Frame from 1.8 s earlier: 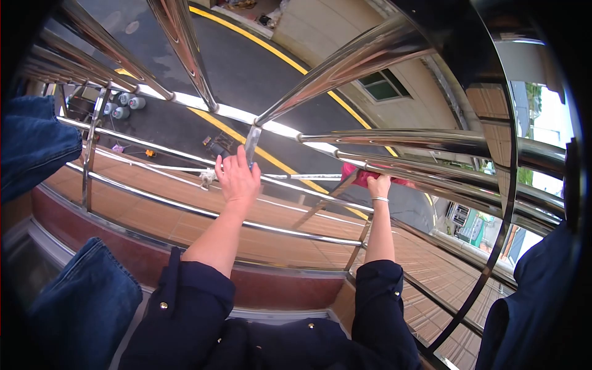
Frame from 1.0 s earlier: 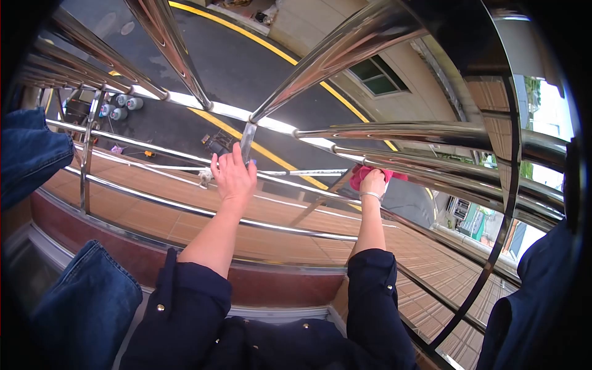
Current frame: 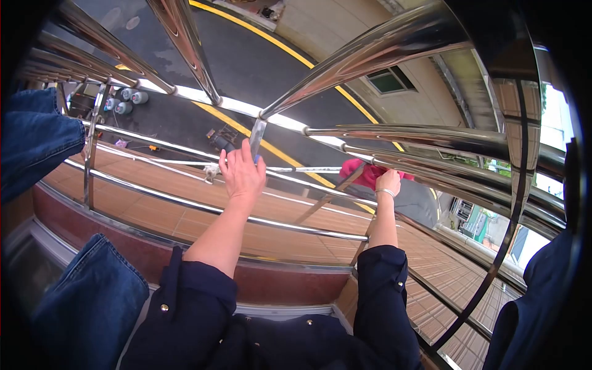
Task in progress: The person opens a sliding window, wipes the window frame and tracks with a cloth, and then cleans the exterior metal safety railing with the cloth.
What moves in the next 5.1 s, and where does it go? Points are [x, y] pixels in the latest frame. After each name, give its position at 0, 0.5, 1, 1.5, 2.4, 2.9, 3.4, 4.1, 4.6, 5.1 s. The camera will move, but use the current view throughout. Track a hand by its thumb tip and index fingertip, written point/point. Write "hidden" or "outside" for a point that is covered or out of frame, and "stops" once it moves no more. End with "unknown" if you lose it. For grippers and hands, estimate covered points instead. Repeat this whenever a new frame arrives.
pink cleaning cloth: [369, 175] [373, 191] [368, 184] [356, 175] [351, 167] [349, 168] stops
right hand: [386, 176]/[388, 175] [384, 192]/[391, 194] [378, 186]/[384, 185] [363, 178]/[368, 170] [352, 153]/[349, 148] [350, 150]/[347, 143] stops

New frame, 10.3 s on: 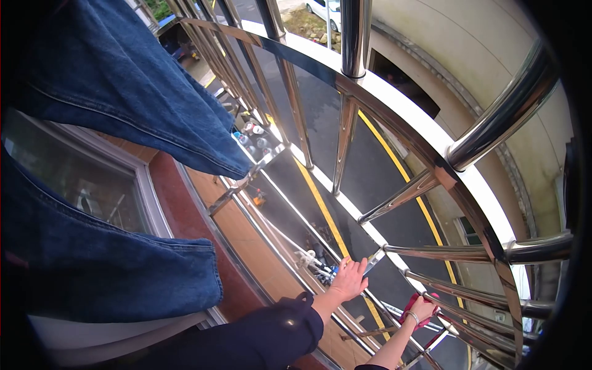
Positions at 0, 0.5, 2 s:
pink cleaning cloth: [416, 309] [398, 320] [382, 256]
right hand: [423, 299]/[431, 296] [402, 333]/[416, 317] [378, 261]/[385, 254]

